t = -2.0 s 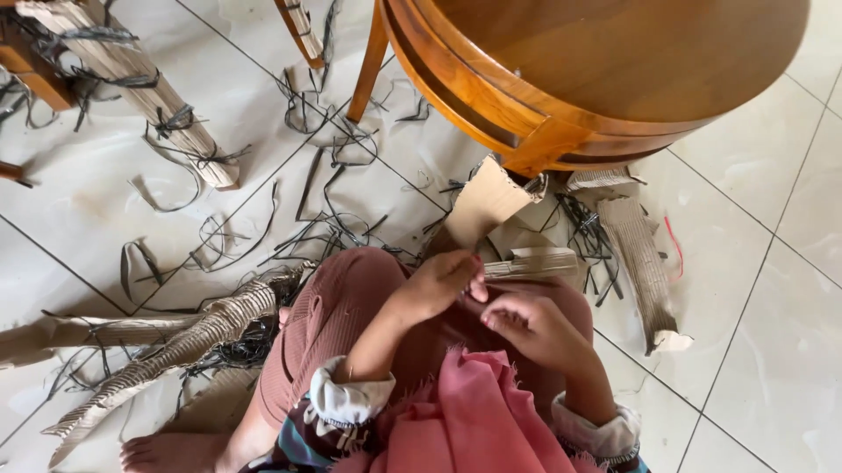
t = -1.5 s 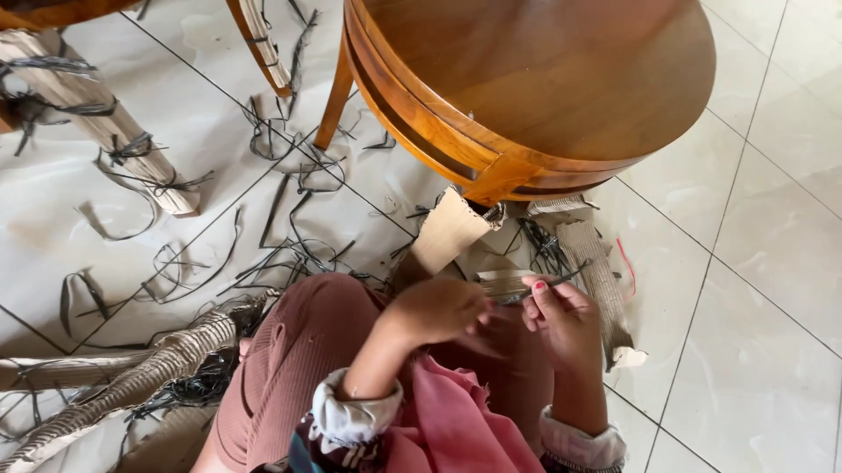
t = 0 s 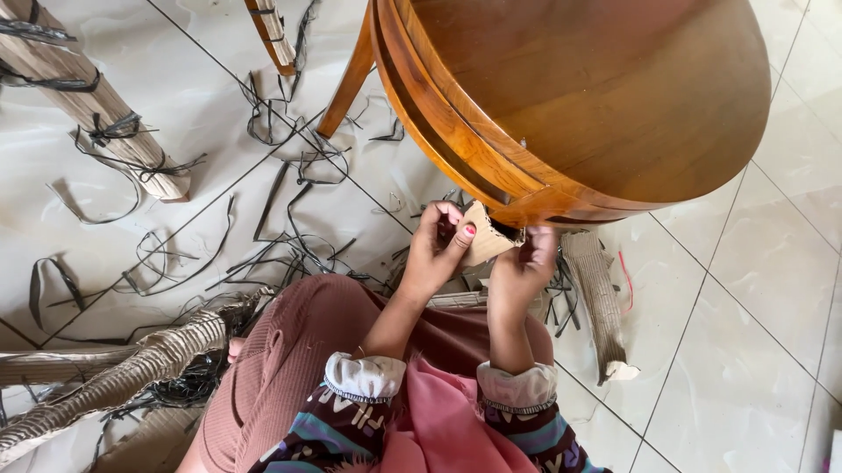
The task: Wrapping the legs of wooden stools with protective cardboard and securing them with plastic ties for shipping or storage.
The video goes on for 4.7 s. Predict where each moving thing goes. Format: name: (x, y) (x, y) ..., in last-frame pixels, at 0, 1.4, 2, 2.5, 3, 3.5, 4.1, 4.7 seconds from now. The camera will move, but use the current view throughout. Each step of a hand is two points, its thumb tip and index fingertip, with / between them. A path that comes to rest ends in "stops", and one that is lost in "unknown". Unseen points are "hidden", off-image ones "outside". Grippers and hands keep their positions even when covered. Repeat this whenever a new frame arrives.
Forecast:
brown cardboard wrap piece: (483, 240) (468, 236) (468, 222) (461, 219) (484, 214) (477, 214) stops
black plastic tie: (507, 231) (440, 198) (483, 254) (467, 267) (508, 250) (521, 246) (504, 255) (506, 252)
left hand: (475, 225)/(461, 221) (454, 201)/(463, 194) (483, 262)/(475, 254) (488, 251)/(487, 263) (518, 242)/(528, 243) (513, 238)/(525, 232) (514, 248)/(522, 247) (513, 245)/(516, 253)
right hand: (520, 248)/(529, 219) (453, 204)/(505, 191) (463, 198)/(491, 187) (473, 215)/(492, 208) (517, 236)/(513, 243) (514, 258)/(518, 261) (505, 254)/(507, 259) (514, 249)/(511, 259)

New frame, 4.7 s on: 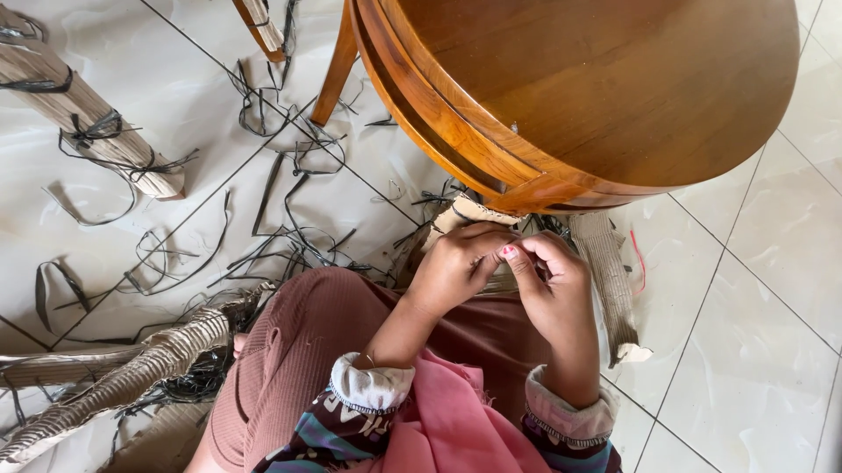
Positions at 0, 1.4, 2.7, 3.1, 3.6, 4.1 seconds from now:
black plastic tie: (500, 252) (508, 248) (494, 255) (488, 251) (489, 248) (517, 248)
right hand: (508, 249)/(505, 259) (507, 253)/(505, 264) (514, 252)/(523, 249) (515, 251)/(521, 250) (515, 257)/(517, 257) (540, 259)/(545, 260)

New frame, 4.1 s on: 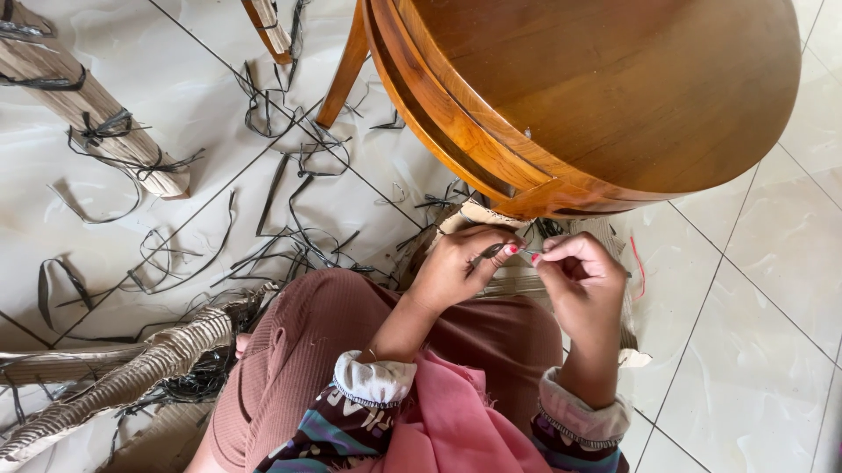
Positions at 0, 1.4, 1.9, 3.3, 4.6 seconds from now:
black plastic tie: (517, 250) (507, 251) (515, 246) (498, 245) (507, 249)
right hand: (540, 260)/(545, 261) (520, 259)/(523, 255) (513, 267)/(514, 261) (497, 265)/(495, 260) (507, 267)/(507, 259)

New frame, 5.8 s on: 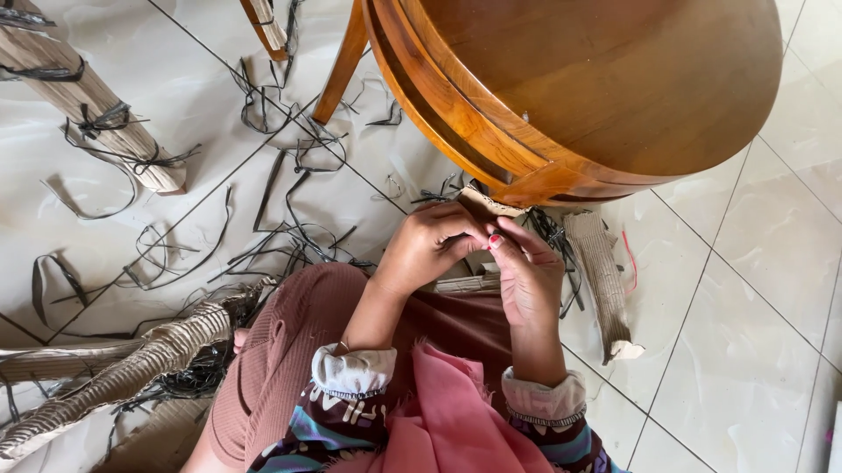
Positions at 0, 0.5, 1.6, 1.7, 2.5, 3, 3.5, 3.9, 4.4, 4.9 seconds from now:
black plastic tie: (491, 230) (486, 234) (486, 238) (485, 237) (480, 235) (478, 233) (476, 233) (474, 238) (465, 237) (463, 220)
left hand: (489, 242)/(482, 243) (487, 242)/(476, 246) (483, 237)/(476, 242) (482, 236)/(477, 241) (475, 231)/(468, 236) (475, 231)/(468, 235) (465, 225)/(459, 231) (466, 223)/(460, 229) (460, 213)/(455, 221) (452, 203)/(450, 206)
right hand: (496, 244)/(506, 223) (495, 242)/(497, 233) (489, 242)/(495, 240) (490, 241)/(494, 240) (486, 241)/(492, 248) (488, 240)/(493, 228) (485, 243)/(490, 238) (477, 245)/(483, 246) (461, 251)/(469, 258) (456, 258)/(468, 263)

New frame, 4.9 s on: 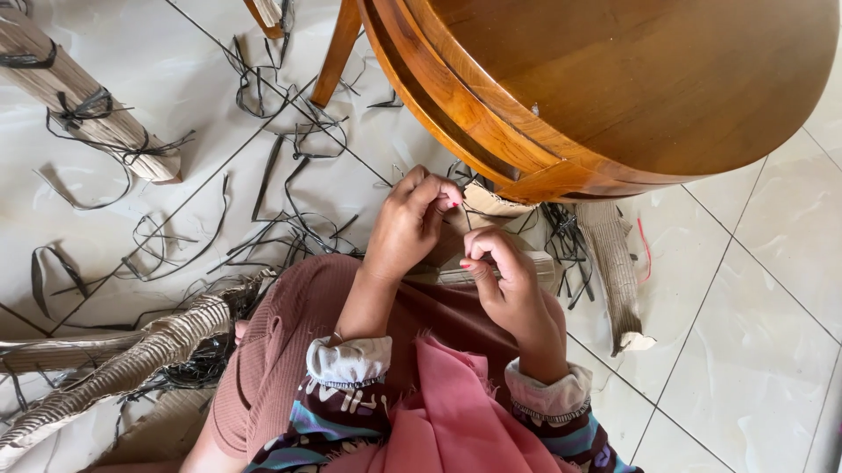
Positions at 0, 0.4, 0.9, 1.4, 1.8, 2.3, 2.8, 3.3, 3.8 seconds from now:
black plastic tie: (467, 217) (474, 213) (474, 210) (479, 213) (491, 212) (486, 210) (489, 212) (484, 219) (474, 214)
left hand: (456, 198)/(454, 201) (451, 194)/(449, 202) (443, 190)/(439, 208) (443, 189)/(439, 209) (442, 190)/(439, 208) (452, 194)/(447, 195) (460, 199)/(455, 195) (455, 196)/(452, 222) (438, 176)/(449, 200)
right hand: (458, 258)/(471, 262) (473, 252)/(488, 258) (480, 247)/(497, 272) (487, 238)/(508, 233) (499, 235)/(496, 242) (480, 234)/(500, 224) (514, 223)/(537, 218) (488, 241)/(492, 241) (472, 244)/(476, 258)

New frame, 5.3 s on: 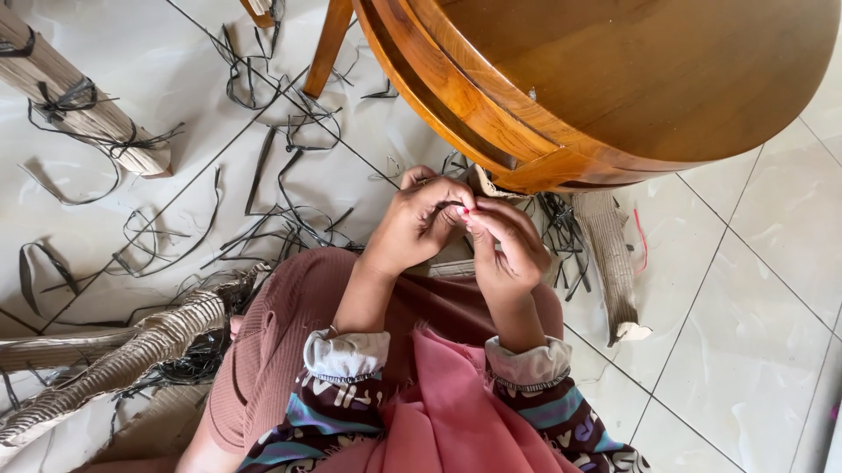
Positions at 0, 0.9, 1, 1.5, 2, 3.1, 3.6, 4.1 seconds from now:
black plastic tie: (467, 214) (461, 212) (479, 188) (465, 212) (468, 181) (461, 182) (462, 187) (463, 194)
left hand: (469, 207)/(467, 208) (474, 198)/(475, 198) (476, 198)/(473, 187) (462, 201)/(441, 156) (457, 202)/(449, 151) (458, 209)/(453, 155) (458, 209)/(458, 164) (458, 202)/(451, 153)
right hand: (467, 214)/(470, 215) (474, 210)/(472, 214) (474, 211)/(472, 213) (472, 207)/(474, 202) (473, 199)/(473, 192) (471, 212)/(462, 207) (472, 210)/(466, 198) (474, 212)/(467, 202)

